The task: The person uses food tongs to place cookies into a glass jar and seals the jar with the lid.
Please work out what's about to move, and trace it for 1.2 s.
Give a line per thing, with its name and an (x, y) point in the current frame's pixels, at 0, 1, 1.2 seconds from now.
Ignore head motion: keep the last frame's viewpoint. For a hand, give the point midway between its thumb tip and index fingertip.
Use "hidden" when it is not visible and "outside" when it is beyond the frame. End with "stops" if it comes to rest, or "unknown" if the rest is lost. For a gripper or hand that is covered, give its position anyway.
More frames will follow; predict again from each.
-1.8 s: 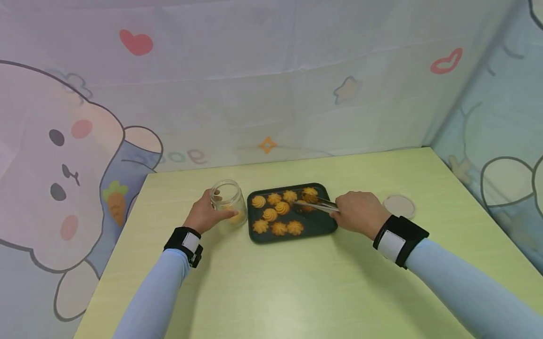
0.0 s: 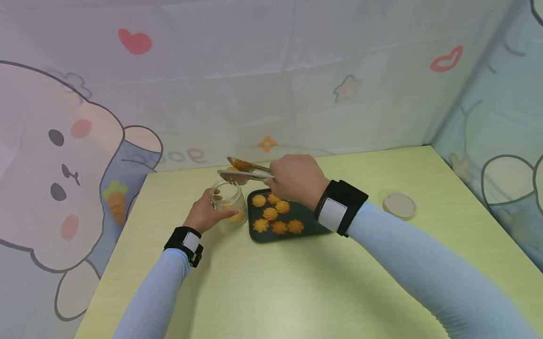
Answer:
metal food tongs: (255, 171) (258, 174) (271, 169)
right hand: (283, 183) (286, 185) (297, 183)

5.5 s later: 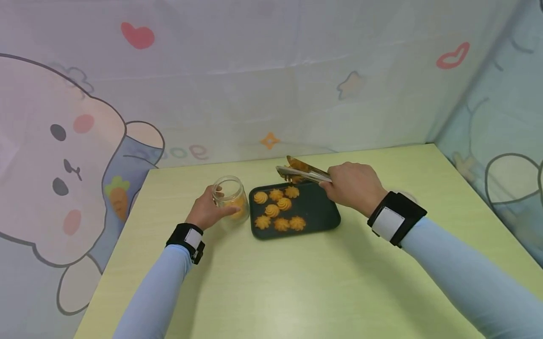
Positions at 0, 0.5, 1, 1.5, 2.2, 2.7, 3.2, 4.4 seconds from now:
metal food tongs: (309, 172) (275, 165) (245, 177) (244, 184) (268, 175) (302, 187) (320, 213) (322, 219)
golden swirl cookie: (292, 172) (255, 163) (225, 176) hidden hidden hidden hidden hidden
right hand: (333, 186) (304, 180) (277, 189) (274, 194) (294, 189) (326, 201) (341, 224) (344, 228)

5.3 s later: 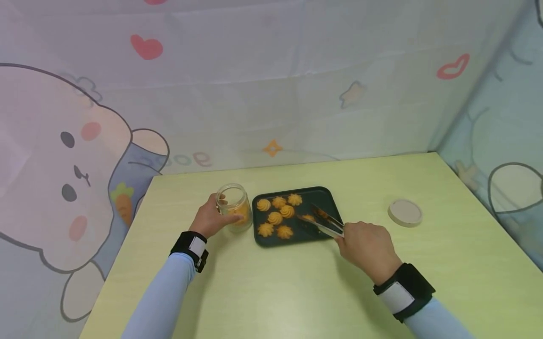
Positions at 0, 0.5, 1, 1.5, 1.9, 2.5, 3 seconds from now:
metal food tongs: (327, 224) (326, 223) (326, 223) (325, 219) (324, 214) (307, 199) (279, 188)
golden swirl cookie: (308, 220) (309, 218) (308, 217) (307, 214) (305, 210) (287, 196) (262, 184)
right hand: (347, 237) (345, 238) (345, 237) (344, 234) (343, 230) (330, 218) (307, 205)

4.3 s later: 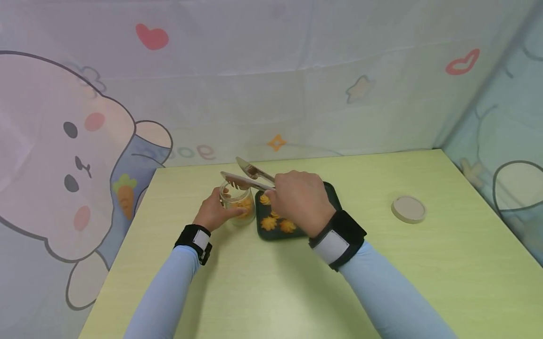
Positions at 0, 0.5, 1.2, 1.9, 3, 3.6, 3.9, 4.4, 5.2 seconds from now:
metal food tongs: (256, 179) (278, 179) (309, 211) (305, 224) (315, 218) (315, 216) (315, 215) (315, 218) (315, 210)
golden swirl cookie: (288, 226) (288, 226) (288, 226) (289, 224) (299, 217) (298, 213) (298, 211) (298, 214) (296, 205)
right hand: (285, 196) (305, 197) (332, 227) (327, 236) (338, 234) (338, 231) (338, 230) (339, 231) (338, 225)

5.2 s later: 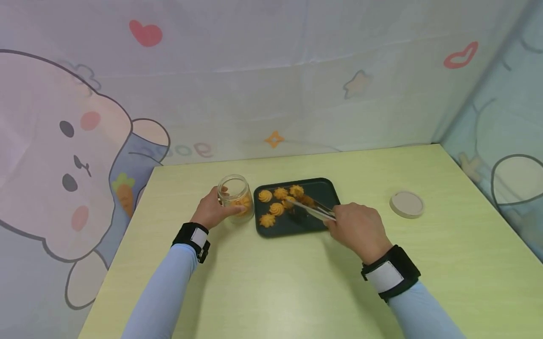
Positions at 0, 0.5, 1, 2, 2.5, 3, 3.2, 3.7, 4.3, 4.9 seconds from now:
metal food tongs: (314, 207) (304, 191) (274, 175) (247, 178) (250, 176) (277, 172) (289, 179) (301, 200) (305, 202) (310, 206)
golden swirl cookie: (294, 202) (284, 188) (256, 173) (231, 177) hidden hidden hidden hidden hidden hidden
right hand: (337, 222) (329, 209) (305, 193) (277, 193) (280, 193) (302, 189) (312, 196) (322, 214) (325, 217) (330, 222)

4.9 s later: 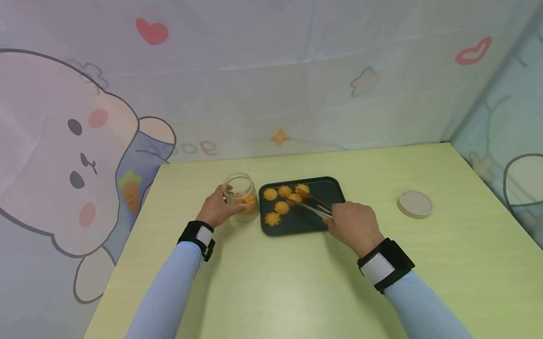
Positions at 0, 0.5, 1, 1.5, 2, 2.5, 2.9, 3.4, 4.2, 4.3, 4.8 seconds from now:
metal food tongs: (315, 205) (311, 202) (318, 208) (319, 208) (320, 204) (304, 179) (268, 169) (251, 176) (296, 192) (298, 197) (306, 203)
golden swirl cookie: (294, 200) (293, 199) (299, 204) (299, 203) (300, 199) (286, 174) (250, 168) (237, 191) hidden hidden hidden
right hand: (336, 221) (330, 217) (338, 224) (338, 222) (340, 219) (329, 197) (298, 187) (281, 192) (320, 209) (320, 213) (326, 220)

